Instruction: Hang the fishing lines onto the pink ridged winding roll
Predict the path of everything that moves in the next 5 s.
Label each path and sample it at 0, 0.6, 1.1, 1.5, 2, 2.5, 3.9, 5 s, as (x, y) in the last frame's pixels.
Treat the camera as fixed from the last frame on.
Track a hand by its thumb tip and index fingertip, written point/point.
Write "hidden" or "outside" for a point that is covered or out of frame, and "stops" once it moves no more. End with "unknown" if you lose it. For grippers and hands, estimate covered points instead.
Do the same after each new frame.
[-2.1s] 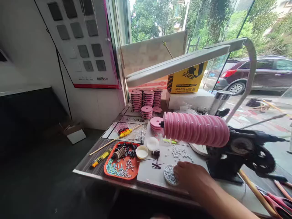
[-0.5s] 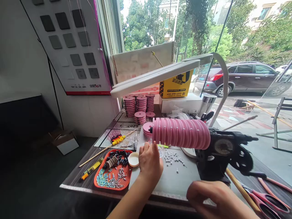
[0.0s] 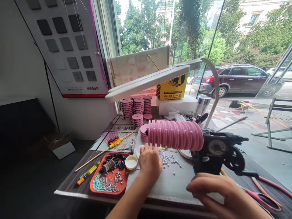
small white dish of beads: (161, 155) hidden hidden hidden (156, 160) stops
wooden stick with fishing line rigs: (108, 148) (108, 148) (108, 148) (108, 148) (103, 148) (99, 148) (29, 161) (14, 164)
yellow thread snips: (88, 174) (88, 174) (88, 174) (88, 174) (88, 174) (88, 174) (88, 174) (82, 186)
left hand: (158, 158)/(157, 152) (169, 143)/(164, 121) (167, 139)/(162, 118) (167, 140)/(161, 118) (121, 149)/(124, 142) (102, 148)/(101, 148) (29, 162)/(29, 168) (11, 167)/(12, 173)
right hand: (195, 190)/(191, 198) (197, 128)/(203, 123) (197, 128)/(202, 123) (195, 129)/(200, 125) unknown

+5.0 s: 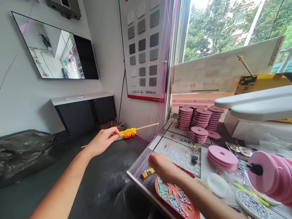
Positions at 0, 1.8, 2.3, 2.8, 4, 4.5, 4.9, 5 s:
wooden stick with fishing line rigs: (121, 134) (221, 199) (222, 194) (208, 188) (187, 178) (177, 170) (184, 170) (190, 172)
left hand: (119, 135)/(118, 139) (244, 210)/(235, 216) (242, 202)/(238, 195) (226, 193)/(227, 194) (214, 184)/(208, 191) (205, 174)/(197, 182) (213, 177)/(206, 183) (220, 179)/(212, 186)

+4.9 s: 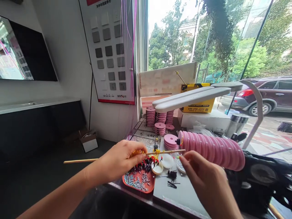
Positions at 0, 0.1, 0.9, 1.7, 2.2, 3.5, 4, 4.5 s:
wooden stick with fishing line rigs: (128, 156) (130, 156) (125, 154) (133, 156) (132, 155) (138, 155) (134, 152) (135, 151)
left hand: (147, 156)/(145, 162) (149, 156)/(148, 163) (145, 152)/(143, 159) (153, 156)/(152, 163) (152, 156)/(151, 163) (157, 156)/(156, 162) (153, 152)/(152, 160) (155, 151)/(155, 159)
right hand: (175, 158)/(178, 163) (166, 165)/(163, 163) (190, 149)/(197, 164) (166, 168)/(161, 166) (174, 164)/(171, 171) (170, 160)/(166, 170) (201, 150)/(201, 149) (199, 146)/(212, 152)

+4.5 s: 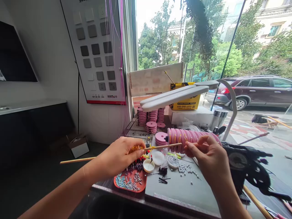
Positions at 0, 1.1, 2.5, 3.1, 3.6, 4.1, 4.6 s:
wooden stick with fishing line rigs: (125, 153) (124, 155) (155, 170) (157, 183) (156, 179) (161, 180) (159, 179)
left hand: (145, 151)/(145, 158) (140, 154)/(140, 159) (171, 172)/(172, 183) (169, 192)/(171, 202) (170, 188)/(171, 197) (174, 188)/(182, 201) (175, 183)/(179, 197)
right hand: (185, 142)/(197, 146) outside (166, 164)/(162, 159) (179, 155)/(175, 157) (201, 146)/(200, 150) (169, 175)/(158, 171) (168, 180)/(168, 194)

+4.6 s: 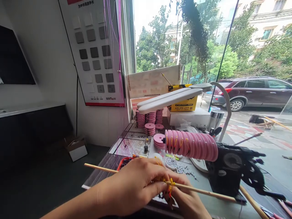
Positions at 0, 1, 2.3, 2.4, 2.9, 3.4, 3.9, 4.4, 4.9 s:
wooden stick with fishing line rigs: (155, 181) (163, 184) (149, 166) (148, 166) (146, 164) (144, 163) (141, 160) (148, 162) (146, 161)
left hand: (171, 184)/(175, 198) (174, 188)/(178, 201) (164, 167)/(164, 177) (164, 168)/(164, 177) (164, 165)/(165, 174) (162, 165)/(162, 173) (160, 161)/(160, 169) (165, 163)/(164, 172) (165, 163)/(164, 173)
right hand: (164, 181)/(164, 196) (181, 166)/(178, 168) (165, 171)/(157, 169) (165, 172)/(159, 174) (175, 168)/(166, 168) (184, 167)/(180, 171) (202, 148)/(207, 159) (171, 172)/(167, 174) (189, 164)/(186, 169)

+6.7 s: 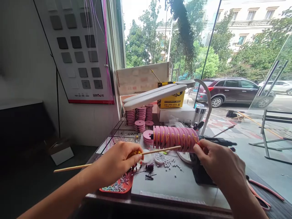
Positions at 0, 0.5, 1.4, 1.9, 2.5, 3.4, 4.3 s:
wooden stick with fishing line rigs: (122, 158) (99, 166) outside outside (41, 178) (38, 181) (52, 178)
left hand: (144, 156)/(141, 167) (120, 160)/(119, 169) (12, 154)/(19, 159) (25, 166)/(24, 177) (65, 162)/(61, 173) (67, 162)/(64, 172) (75, 158)/(76, 165)
right hand: (194, 145)/(200, 156) (148, 194)/(146, 200) (133, 137)/(131, 136) (121, 141)/(124, 138) (120, 128)/(122, 127) (103, 141)/(105, 136) (107, 138)/(109, 137)

